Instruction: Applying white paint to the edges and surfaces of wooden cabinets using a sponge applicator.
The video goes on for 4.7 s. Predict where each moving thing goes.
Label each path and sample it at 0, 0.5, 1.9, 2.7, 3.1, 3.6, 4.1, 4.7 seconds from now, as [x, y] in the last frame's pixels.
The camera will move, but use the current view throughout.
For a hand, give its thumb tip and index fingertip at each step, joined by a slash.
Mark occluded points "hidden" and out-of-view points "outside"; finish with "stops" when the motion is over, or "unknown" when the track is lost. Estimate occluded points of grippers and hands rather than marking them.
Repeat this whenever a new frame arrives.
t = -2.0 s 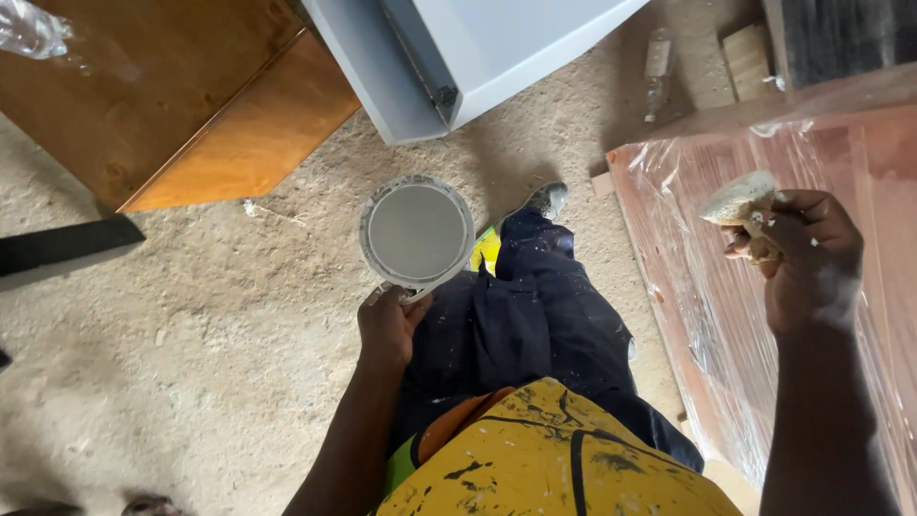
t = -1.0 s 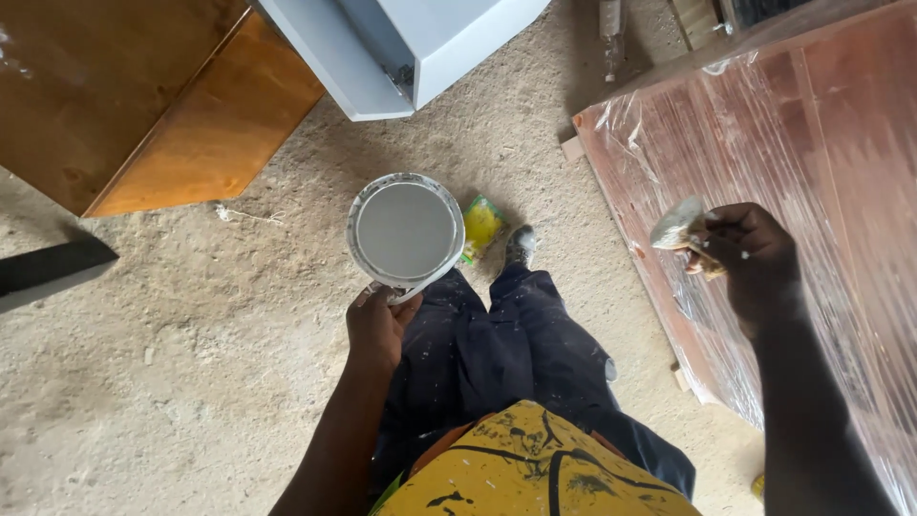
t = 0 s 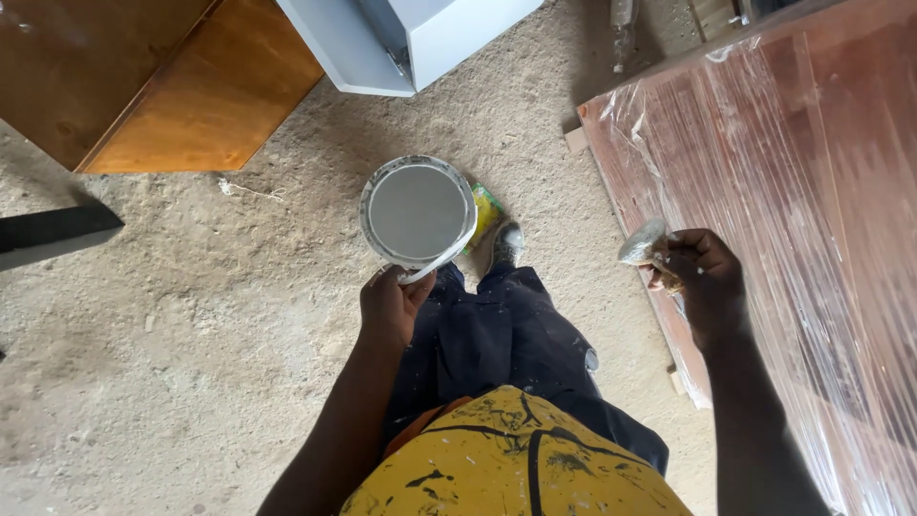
open paint can with handle: [417, 214] [392, 223] [314, 288] [261, 462] outside outside outside outside
paint-soaked sponge applicator: [646, 245] [619, 260] [456, 395] outside outside outside outside outside
left hand: [408, 266]/[410, 258] [383, 275]/[381, 270] [313, 351]/[294, 336] [220, 506]/[244, 465] outside/[201, 514] outside outside outside
right hand: [662, 256]/[667, 248] [639, 270]/[648, 258] [462, 418]/[482, 391] outside outside outside outside outside

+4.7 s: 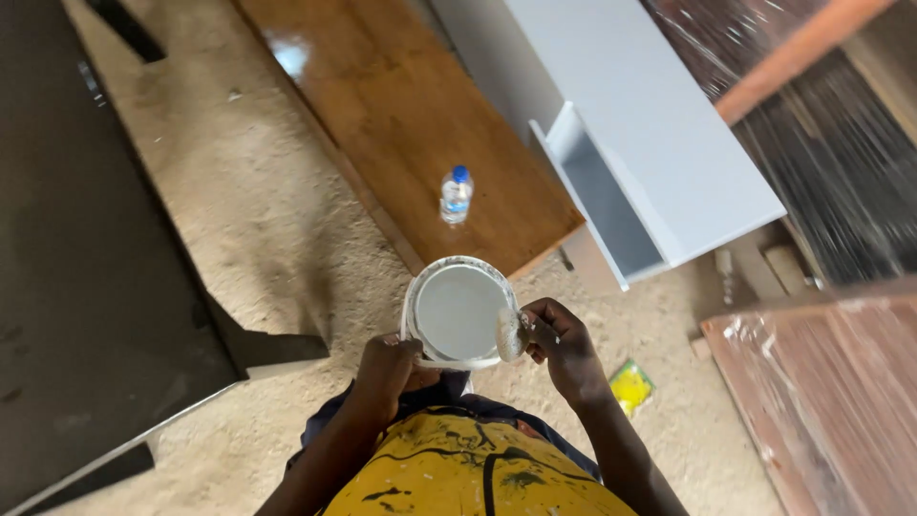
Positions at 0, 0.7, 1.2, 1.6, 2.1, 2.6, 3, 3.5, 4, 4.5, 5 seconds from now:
open paint can with handle: [458, 311] [299, 127] outside outside outside outside outside outside outside outside outside
paint-soaked sponge applicator: [510, 333] [332, 134] outside outside outside outside outside outside outside outside outside
left hand: [421, 347]/[423, 340] [269, 157]/[273, 166] outside/[189, 11] outside outside outside outside outside outside outside outside
right hand: [527, 319]/[522, 328] [341, 117]/[341, 130] outside outside outside outside outside outside outside outside outside

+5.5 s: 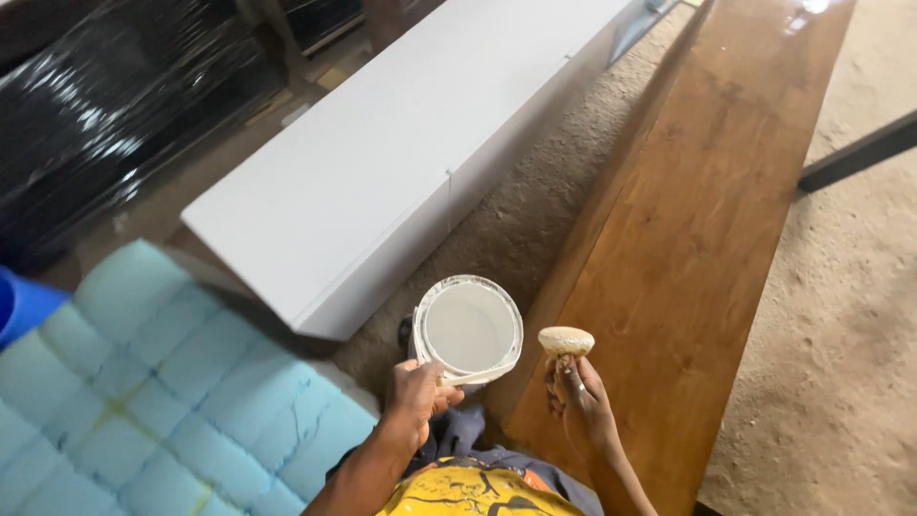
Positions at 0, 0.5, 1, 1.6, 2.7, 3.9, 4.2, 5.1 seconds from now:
open paint can with handle: [467, 330] [472, 236] [486, 203] [501, 186] [500, 163] [516, 157] [512, 147] [484, 131]
paint-soaked sponge applicator: [566, 343] [549, 220] [535, 145] [499, 143] [553, 170] [577, 179] [577, 147] hidden
white drop-down cabinet door: [504, 139] [504, 139] [504, 139] [514, 135] [543, 148] [547, 163] stops
left hand: [440, 362]/[439, 364] [442, 249]/[445, 255] [464, 211]/[465, 221] [487, 193]/[481, 206] [472, 178]/[476, 187] [491, 170]/[494, 179] [484, 162]/[485, 168] [454, 150]/[463, 157]
right hand: [565, 355]/[552, 375] [522, 217]/[523, 227] [516, 140]/[523, 135] [490, 143]/[494, 128] [538, 168]/[534, 186] [572, 190]/[569, 181] [584, 140]/[584, 139] [499, 172]/[502, 182]

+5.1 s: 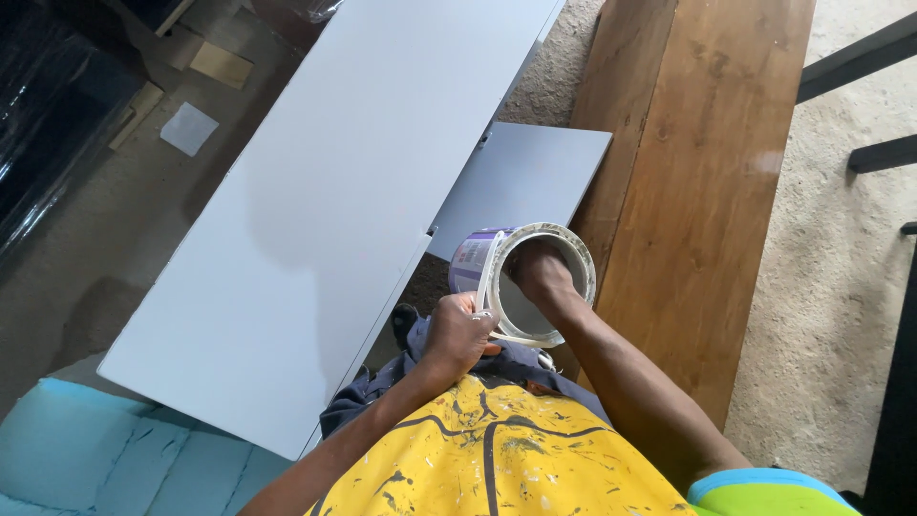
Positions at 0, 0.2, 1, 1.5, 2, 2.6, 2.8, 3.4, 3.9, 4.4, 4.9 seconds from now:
open paint can with handle: [521, 282] [518, 285] [511, 287] [507, 284] [502, 280] [507, 246] [504, 213] [434, 135] [441, 132] [441, 117] [432, 114]
paint-soaked sponge applicator: hidden hidden [507, 295] [519, 282] [521, 281] [508, 280] [577, 211] [509, 105] [499, 104] [480, 128] [474, 145]
left hand: [491, 319]/[499, 317] [490, 321]/[498, 319] [486, 324]/[495, 316] [482, 323]/[491, 315] [480, 315]/[489, 308] [480, 287]/[493, 280] [466, 250]/[474, 248] [417, 175]/[416, 178] [424, 168]/[426, 172] [426, 153]/[428, 158] [421, 148]/[420, 156]
right hand: [513, 265]/[516, 270] [511, 275]/[512, 275] [519, 282]/[521, 285] [535, 280]/[528, 279] [532, 276]/[524, 275] [521, 264]/[508, 264] [588, 189]/[568, 182] [513, 107]/[512, 100] [495, 104]/[504, 120] [476, 128]/[485, 141] [471, 149]/[479, 159]

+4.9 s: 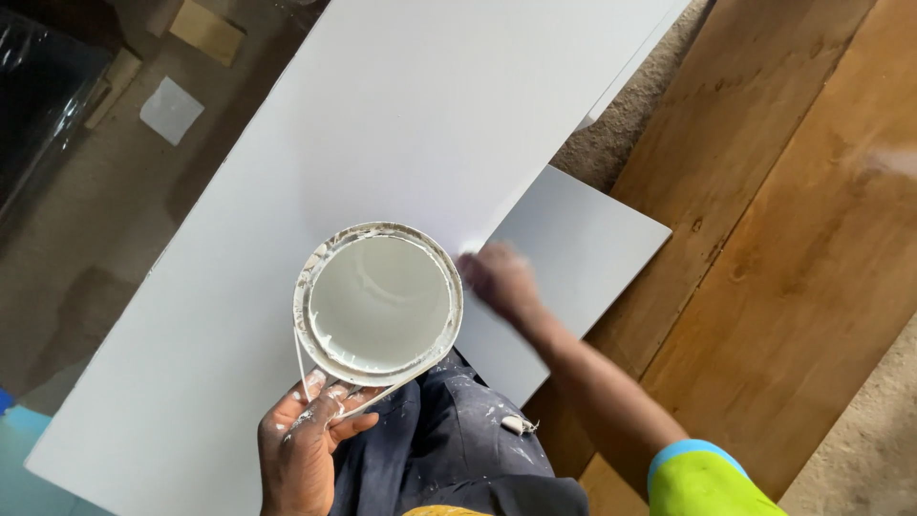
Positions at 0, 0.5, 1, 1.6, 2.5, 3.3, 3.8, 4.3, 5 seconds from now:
open paint can with handle: [378, 302] [387, 306] [383, 313] [386, 309] [379, 332] [370, 357] [378, 358] [388, 357] [406, 398]
paint-soaked sponge applicator: [468, 254] [490, 224] [554, 149] [483, 259] [481, 234] [542, 169] [469, 288] [562, 156] [521, 349]
left hand: [339, 389]/[350, 368] [347, 389]/[353, 377] [345, 396]/[350, 385] [350, 391]/[353, 380] [337, 417]/[340, 395] [330, 437]/[327, 422] [341, 442]/[333, 423] [350, 439]/[347, 418] [362, 474]/[371, 449]
right hand: [463, 262]/[473, 270] [491, 230]/[496, 244] [547, 146]/[558, 145] [489, 276]/[481, 263] [483, 243]/[480, 239] [547, 168]/[547, 178] [476, 298]/[475, 286] [568, 160]/[571, 153] [532, 356]/[534, 351]

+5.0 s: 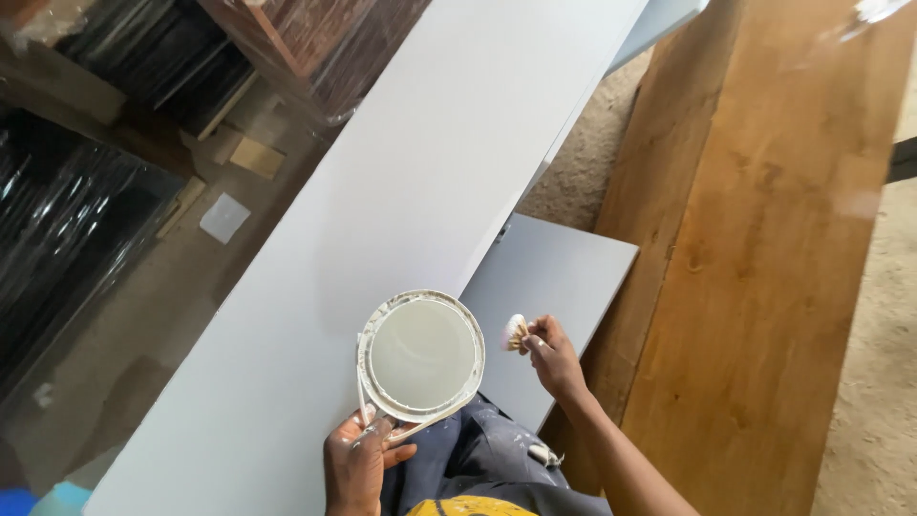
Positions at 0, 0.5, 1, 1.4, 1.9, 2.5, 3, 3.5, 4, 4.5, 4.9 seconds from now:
open paint can with handle: [421, 355] [452, 485] outside outside outside outside outside outside outside outside outside
paint-soaked sponge applicator: [517, 334] [545, 500] outside outside outside outside outside outside outside outside outside
left hand: [390, 414]/[396, 405] outside/[415, 500] outside outside outside outside outside outside outside outside outside
right hand: [527, 338]/[528, 335] outside/[567, 511] outside outside outside outside outside outside outside outside outside

